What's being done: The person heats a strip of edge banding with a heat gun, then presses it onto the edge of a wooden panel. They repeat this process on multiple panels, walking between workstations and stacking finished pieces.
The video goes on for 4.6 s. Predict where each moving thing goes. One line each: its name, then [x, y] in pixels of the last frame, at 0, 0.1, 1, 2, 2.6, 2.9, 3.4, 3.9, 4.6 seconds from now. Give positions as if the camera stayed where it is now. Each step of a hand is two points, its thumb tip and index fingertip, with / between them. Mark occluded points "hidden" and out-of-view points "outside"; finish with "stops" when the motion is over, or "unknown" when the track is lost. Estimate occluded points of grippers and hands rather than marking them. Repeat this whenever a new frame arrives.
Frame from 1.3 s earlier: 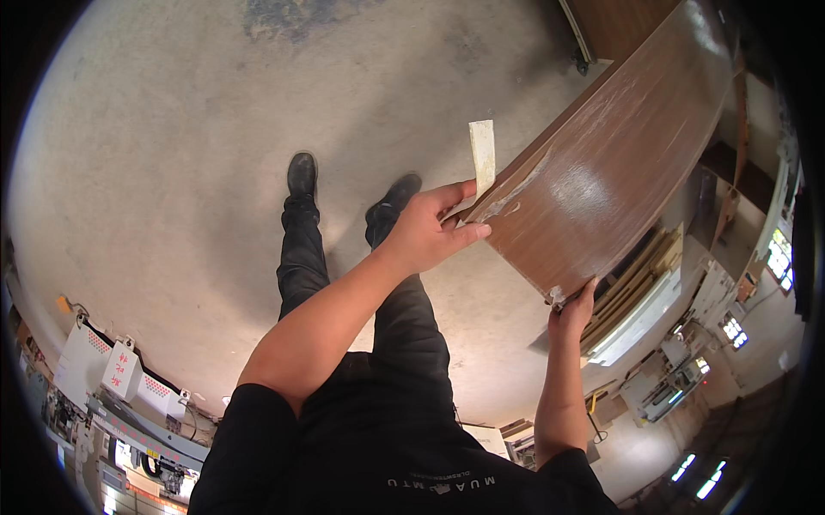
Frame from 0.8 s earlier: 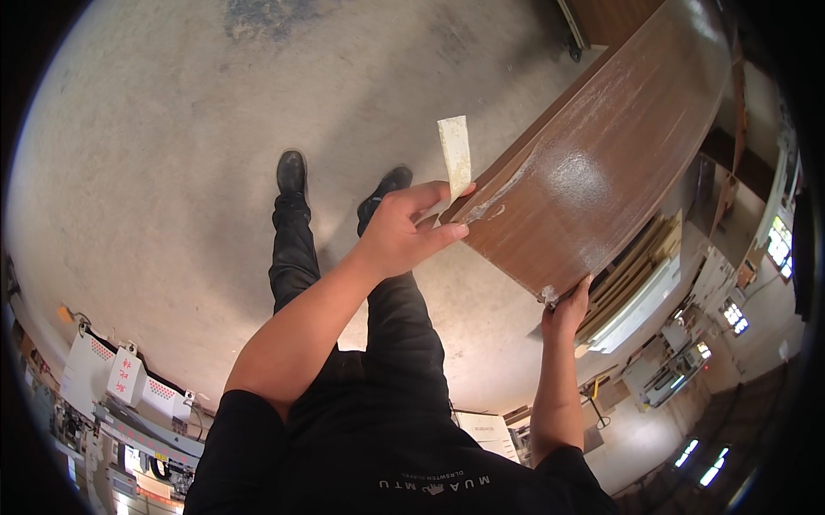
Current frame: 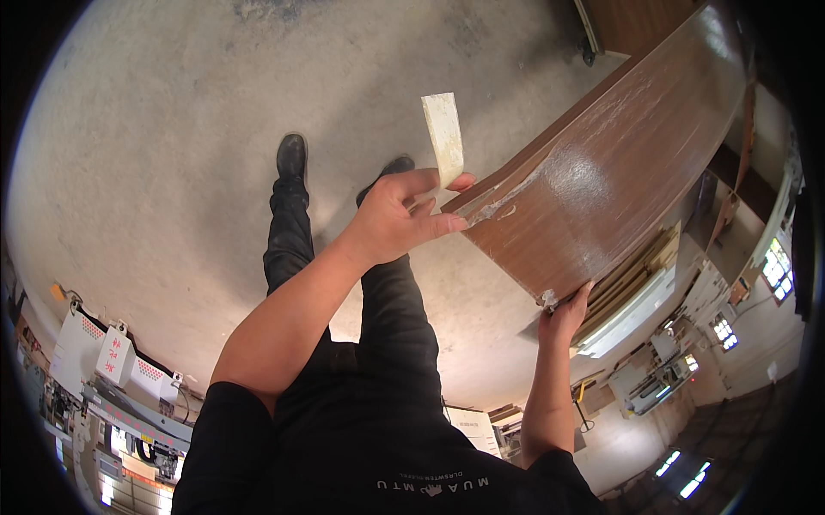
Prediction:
long brown wooden panel: [606, 161] [606, 160] [602, 162] [609, 164] [593, 167] [590, 164] [582, 137] [635, 72] [633, 67]
cream edge banding strip: [445, 142] [463, 156] [426, 213] [458, 188] [405, 184] [400, 197] [383, 204] outside hidden
left hand: [457, 227]/[464, 183] [464, 227]/[474, 182] [458, 227]/[446, 206] [453, 222]/[455, 184] [423, 234]/[424, 188] [408, 250]/[419, 194] [383, 259]/[401, 202] [415, 93]/[408, 67] outside
right hand: [588, 281]/[575, 264] [588, 281]/[576, 264] [583, 284]/[569, 264] [573, 279]/[558, 262] [572, 279]/[553, 262] [573, 276]/[555, 259] [564, 272]/[546, 257] [538, 243]/[524, 230] [541, 273]/[524, 272]

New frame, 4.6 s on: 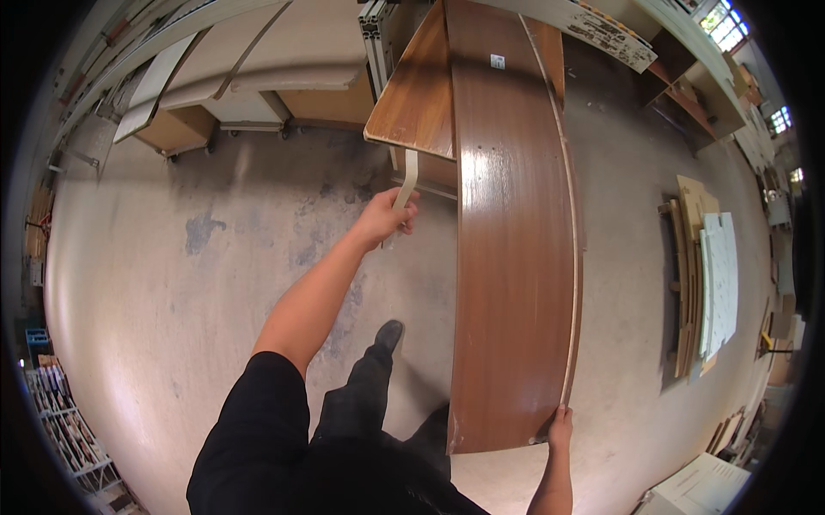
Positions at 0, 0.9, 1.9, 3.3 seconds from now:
long brown wooden panel: [513, 212] [511, 202] [523, 245] outside
cream edge banding strip: [409, 183] [417, 117] stops
left hand: [411, 211]/[416, 198] [466, 193]/[471, 200] [475, 177]/[474, 172] [487, 463]/[490, 470]
right hand: [562, 404]/[559, 407] [581, 310]/[570, 322] [583, 387]/[569, 394] outside

